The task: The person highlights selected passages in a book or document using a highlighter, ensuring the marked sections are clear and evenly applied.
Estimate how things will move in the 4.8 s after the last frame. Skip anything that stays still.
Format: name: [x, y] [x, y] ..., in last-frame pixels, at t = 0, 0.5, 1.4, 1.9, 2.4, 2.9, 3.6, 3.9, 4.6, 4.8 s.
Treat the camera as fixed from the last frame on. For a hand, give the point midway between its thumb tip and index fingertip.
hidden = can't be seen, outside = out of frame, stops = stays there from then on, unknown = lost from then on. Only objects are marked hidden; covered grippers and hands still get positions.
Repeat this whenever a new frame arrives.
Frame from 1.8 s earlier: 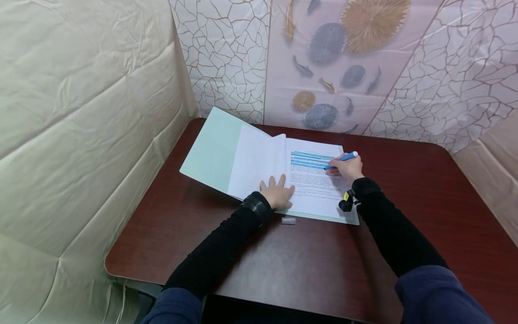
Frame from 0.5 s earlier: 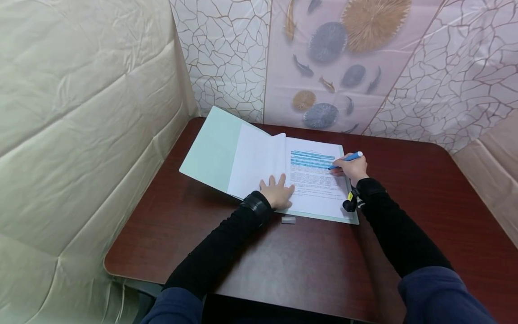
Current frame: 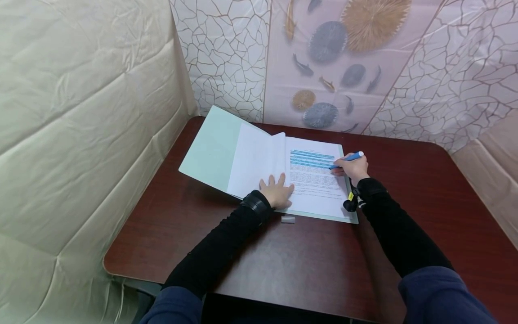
blue highlighter: [348, 159] [350, 159] [352, 160] [353, 160] [354, 160] [355, 161] [357, 161] [363, 158] [367, 157] [371, 158]
right hand: [341, 161] [342, 161] [345, 162] [347, 162] [348, 162] [348, 162] [349, 161] [352, 154] [358, 153] [360, 152]

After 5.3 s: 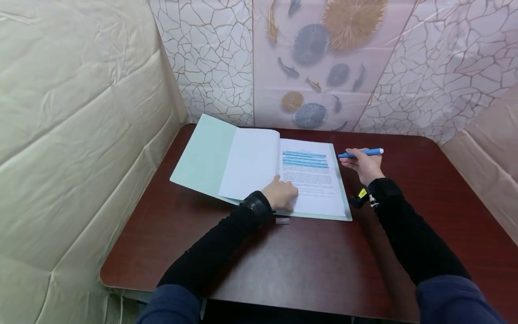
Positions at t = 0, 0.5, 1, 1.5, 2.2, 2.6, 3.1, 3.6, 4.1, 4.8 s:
blue highlighter: [363, 153] [366, 154] [371, 155] [373, 156] [374, 157] [375, 157] [376, 158] [377, 159] [373, 157] [367, 156]
left hand: [296, 205] [297, 203] [299, 197] [299, 202] [299, 206] [298, 205] [299, 202] [305, 182] [291, 169] [269, 189]
right hand: [351, 148] [354, 149] [359, 150] [361, 151] [362, 152] [363, 153] [364, 154] [365, 154] [361, 152] [356, 151]

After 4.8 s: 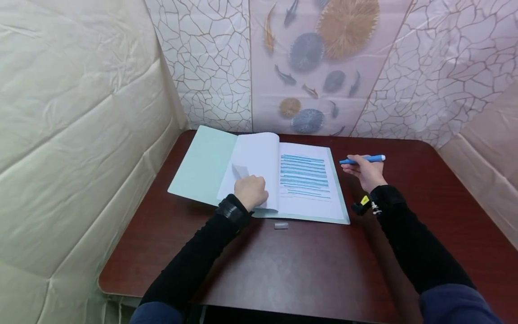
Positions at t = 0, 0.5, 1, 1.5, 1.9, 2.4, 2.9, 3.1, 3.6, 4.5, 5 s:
blue highlighter: [363, 159] [357, 160] [356, 160] [354, 161] [351, 160] [349, 159] [334, 161] [322, 165] [306, 175] [304, 178] [303, 178]
left hand: [267, 193] [272, 194] [288, 203] [283, 203] [284, 199] [284, 194] stops
right hand: [352, 155] [347, 154] [346, 156] [344, 155] [342, 154] [339, 155] [326, 158] [316, 163] [301, 173] [298, 178] [297, 180]

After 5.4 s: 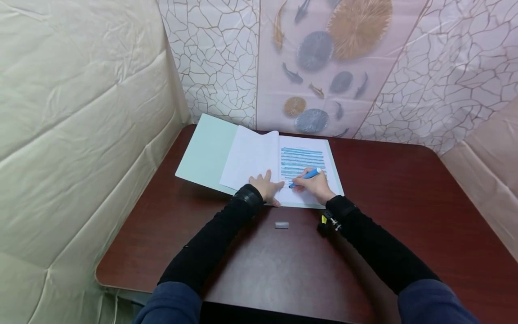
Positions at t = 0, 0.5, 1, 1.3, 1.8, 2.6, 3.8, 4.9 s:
blue highlighter: [307, 177] [307, 177] [309, 177] [311, 177] [312, 177] [314, 178] [316, 179] [319, 178]
right hand: [300, 180] [302, 180] [304, 180] [305, 181] [306, 181] [309, 181] [311, 182] [314, 182]

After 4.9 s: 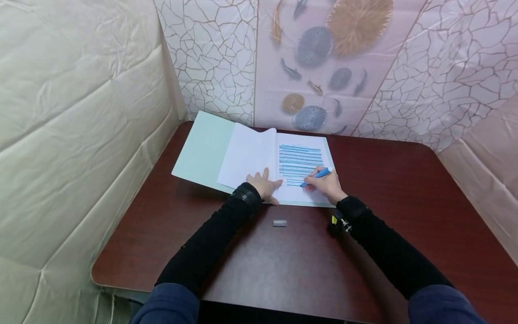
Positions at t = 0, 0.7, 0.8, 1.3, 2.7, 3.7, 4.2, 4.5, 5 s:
blue highlighter: [317, 176] [320, 177] [320, 177] [322, 176] [324, 177] [327, 177] stops
right hand: [312, 180] [315, 180] [315, 180] [316, 181] [318, 180] [321, 180] stops

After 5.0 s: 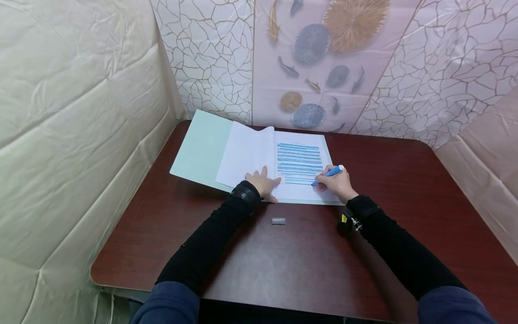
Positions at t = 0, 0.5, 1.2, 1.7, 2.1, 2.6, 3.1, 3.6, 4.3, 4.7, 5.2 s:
blue highlighter: [329, 175] [330, 175] [332, 175] [333, 175] [334, 175] [335, 175] [336, 175] [338, 176] [340, 176] stops
right hand: [323, 179] [324, 179] [326, 179] [327, 179] [328, 178] [329, 179] [330, 179] [331, 179] stops

